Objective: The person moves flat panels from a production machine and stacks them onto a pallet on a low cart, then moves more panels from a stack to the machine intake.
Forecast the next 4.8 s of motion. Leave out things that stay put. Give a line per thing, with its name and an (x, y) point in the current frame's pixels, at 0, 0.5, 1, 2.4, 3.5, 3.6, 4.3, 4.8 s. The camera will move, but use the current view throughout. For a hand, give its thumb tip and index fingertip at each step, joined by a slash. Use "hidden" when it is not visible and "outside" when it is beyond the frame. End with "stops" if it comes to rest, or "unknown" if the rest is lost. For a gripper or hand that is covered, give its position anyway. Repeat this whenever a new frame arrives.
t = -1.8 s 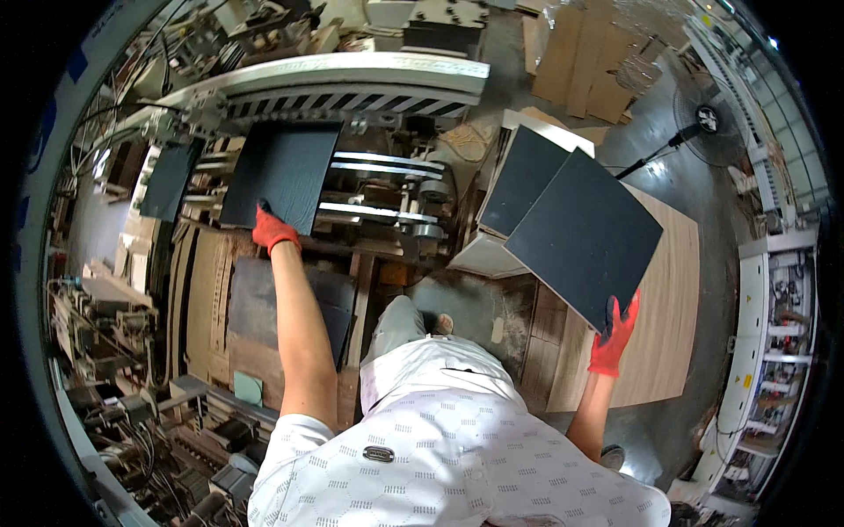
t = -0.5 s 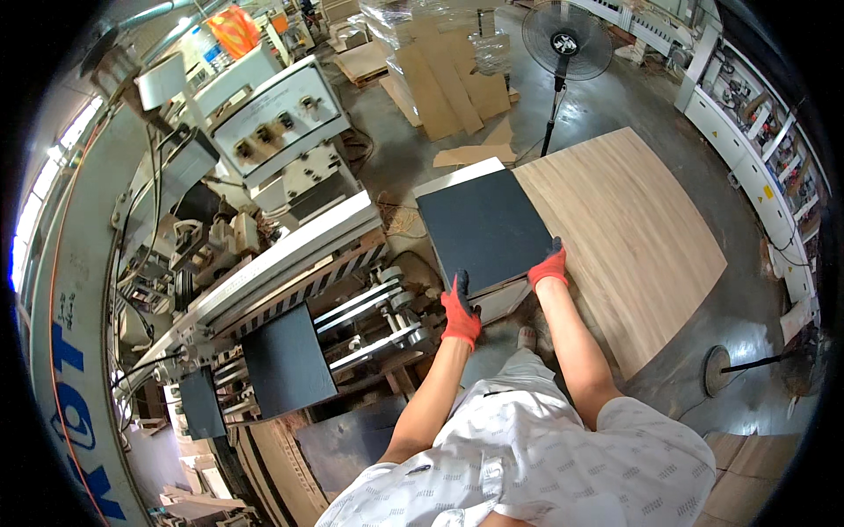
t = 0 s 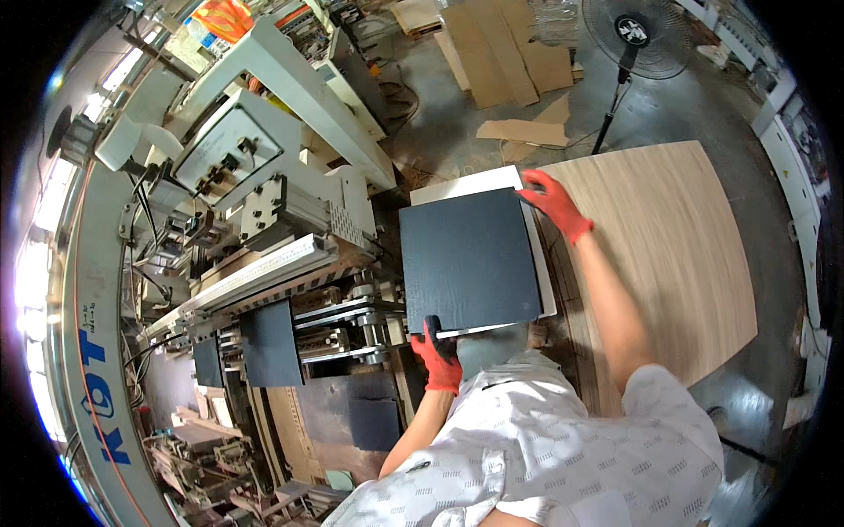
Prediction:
stack of black panels: (470, 261) (463, 278) (446, 287) (491, 224) (501, 217) (496, 220) (502, 228) (502, 231)
left hand: (427, 326)/(426, 317) (476, 325)/(483, 318) (425, 313)/(409, 309) (468, 289)/(387, 267) (453, 290)/(398, 256) (443, 290)/(392, 257) (440, 296)/(397, 252) (442, 295)/(391, 258)
right hand: (520, 193)/(522, 175) (497, 212)/(497, 206) (524, 271)/(515, 270) (558, 173)/(536, 168) (575, 179)/(556, 170) (575, 180)/(552, 171) (592, 202)/(566, 192) (579, 215)/(565, 196)

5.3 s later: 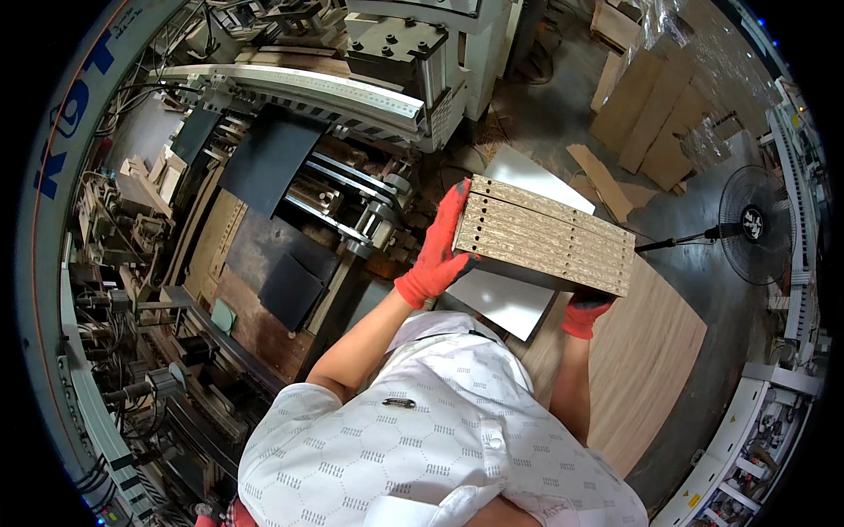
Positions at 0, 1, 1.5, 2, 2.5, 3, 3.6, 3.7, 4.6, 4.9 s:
stack of black panels: (543, 242) (539, 243) (535, 243) (521, 238) (525, 239) (528, 239) (518, 241) (514, 236) (489, 388) (444, 461)
left hand: (475, 258)/(463, 188) (483, 258)/(465, 184) (478, 261)/(456, 185) (455, 245)/(440, 198) (455, 250)/(448, 201) (461, 246)/(448, 202) (444, 247)/(432, 211) (418, 243)/(425, 228) (533, 322)/(535, 318) (508, 433)/(507, 430)
right hand: (609, 288)/(610, 272) (591, 293)/(597, 275) (599, 285)/(600, 264) (558, 281)/(569, 266) (589, 279)/(583, 262) (587, 295)/(580, 277) (576, 293)/(572, 278) (568, 283)/(566, 269) (491, 452)/(504, 436) (427, 513)/(443, 502)

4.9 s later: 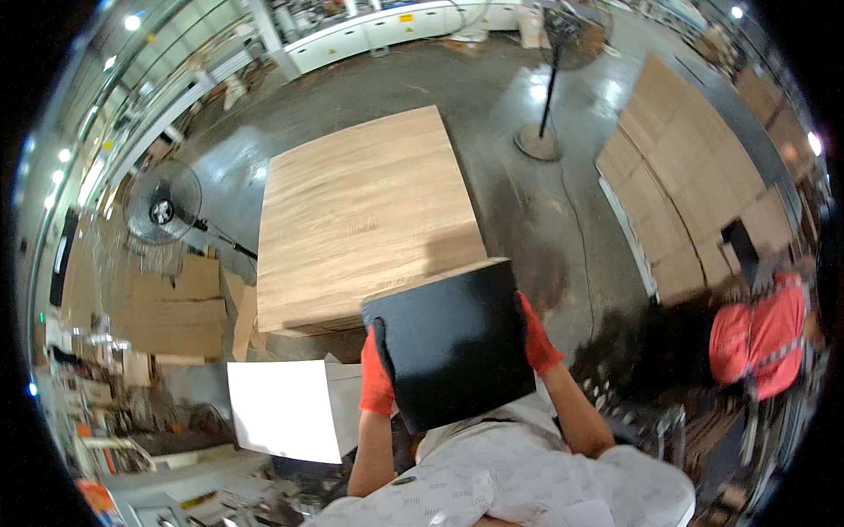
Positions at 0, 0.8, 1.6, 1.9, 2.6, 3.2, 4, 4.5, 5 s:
stack of black panels: (451, 345) (580, 179) (482, 60) (445, 49) (372, 35) (320, 66) (307, 162) (302, 168) (296, 169)
left hand: (371, 327)/(385, 318) (529, 143)/(533, 153) (443, 54)/(445, 65) (419, 55)/(417, 65) (354, 40)/(357, 49) (313, 74)/(314, 78) (317, 164)/(319, 172) (319, 166)/(325, 174) (311, 164)/(316, 168)
right hand: (527, 299)/(510, 291) (630, 150)/(618, 151) (499, 36)/(492, 39) (446, 28)/(438, 28) (368, 21)/(363, 27) (300, 55)/(295, 63) (277, 169)/(278, 177) (272, 181)/(278, 188) (267, 181)/(272, 189)

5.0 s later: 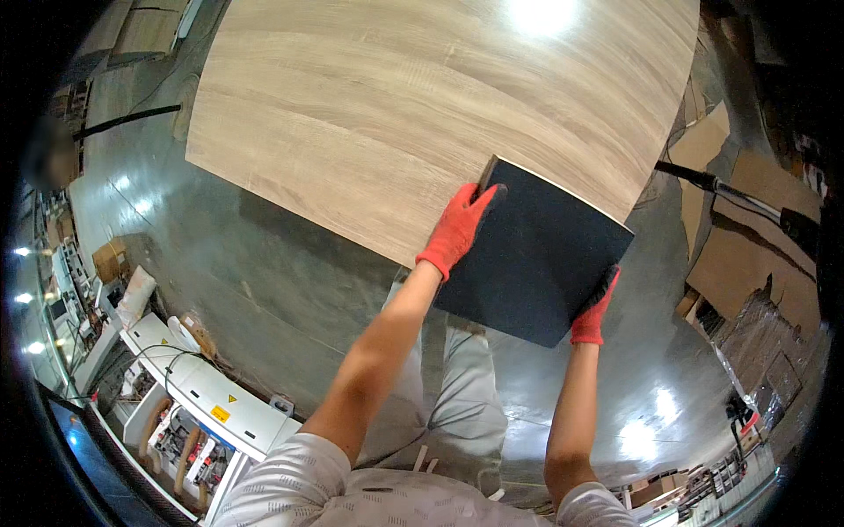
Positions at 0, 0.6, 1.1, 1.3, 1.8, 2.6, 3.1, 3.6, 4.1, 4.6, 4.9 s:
stack of black panels: (533, 253) (527, 281) (485, 281) (466, 274) (476, 281) (483, 268) (518, 270) (514, 298) (514, 298) (504, 316) (502, 301)
left hand: (490, 199)/(484, 193) (483, 272)/(463, 244) (465, 355)/(464, 327) (464, 378)/(476, 359) (448, 371)/(458, 352) (379, 210)/(399, 184) (372, 255)/(376, 230) (364, 377)/(346, 371) (371, 416)/(364, 409) (383, 345)/(385, 329) (442, 293)/(444, 272)
right hand: (613, 274)/(605, 258) (615, 291)/(614, 278) (557, 252)/(558, 239) (473, 237)/(493, 218) (578, 269)/(593, 248) (386, 308)/(400, 296) (496, 334)/(514, 323) (444, 376)/(452, 372) (437, 408)/(439, 404) (513, 334)/(541, 329) (533, 331)/(565, 337)

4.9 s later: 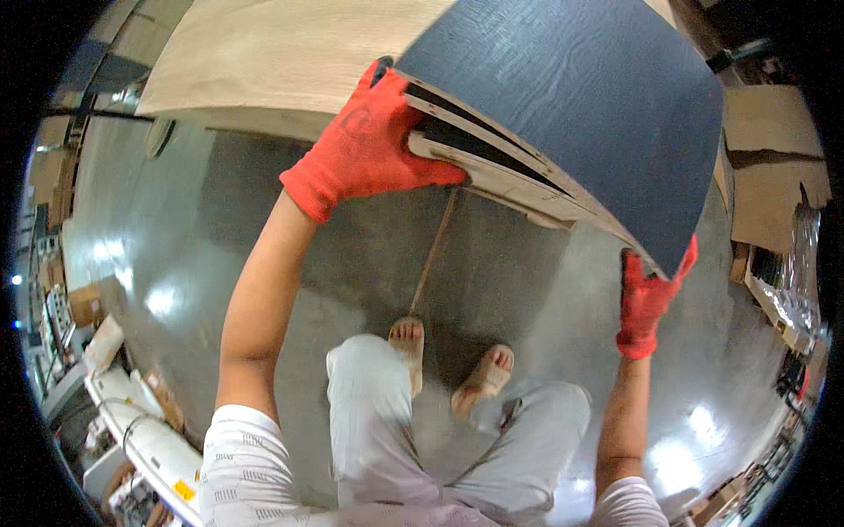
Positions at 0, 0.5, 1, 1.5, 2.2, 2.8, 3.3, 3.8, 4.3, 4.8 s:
stack of black panels: (574, 112) (590, 108) (614, 95) (577, 66) outside outside hidden (599, 92) (606, 109) (565, 88)
left hand: (448, 159)/(444, 84) (455, 129)/(459, 100) (459, 129)/(454, 109) (439, 113)/(428, 95) (407, 99)/(406, 102) (385, 127)/(367, 89) (290, 107)/(284, 98) (472, 154)/(449, 134) (467, 150)/(458, 145) (422, 127)/(437, 96)
right hand: (631, 245)/(685, 227) (666, 231)/(671, 215) (674, 225)/(679, 202) (671, 231)/(674, 209) (683, 249)/(680, 231) (686, 112)/(685, 108) (656, 185)/(663, 170) (686, 225)/(683, 199) (688, 225)/(677, 217) (647, 238)/(651, 206)

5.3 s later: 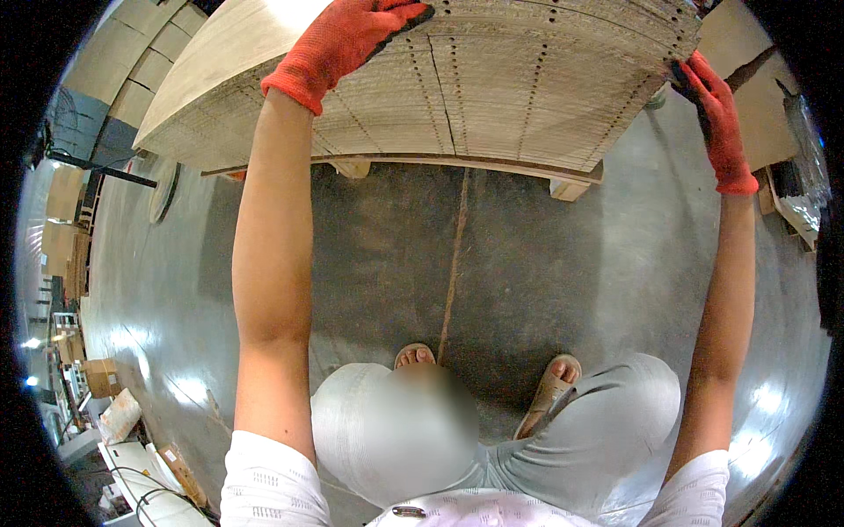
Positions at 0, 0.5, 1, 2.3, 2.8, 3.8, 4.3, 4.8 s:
stack of black panels: (561, 20) outside outside outside outside outside outside outside
left hand: (422, 17)/(416, 25) outside outside outside outside outside outside outside
right hand: (694, 85)/(679, 54) (693, 60)/(679, 39) (674, 20)/outside outside outside (711, 61)/(687, 35) (708, 44)/(690, 36) outside

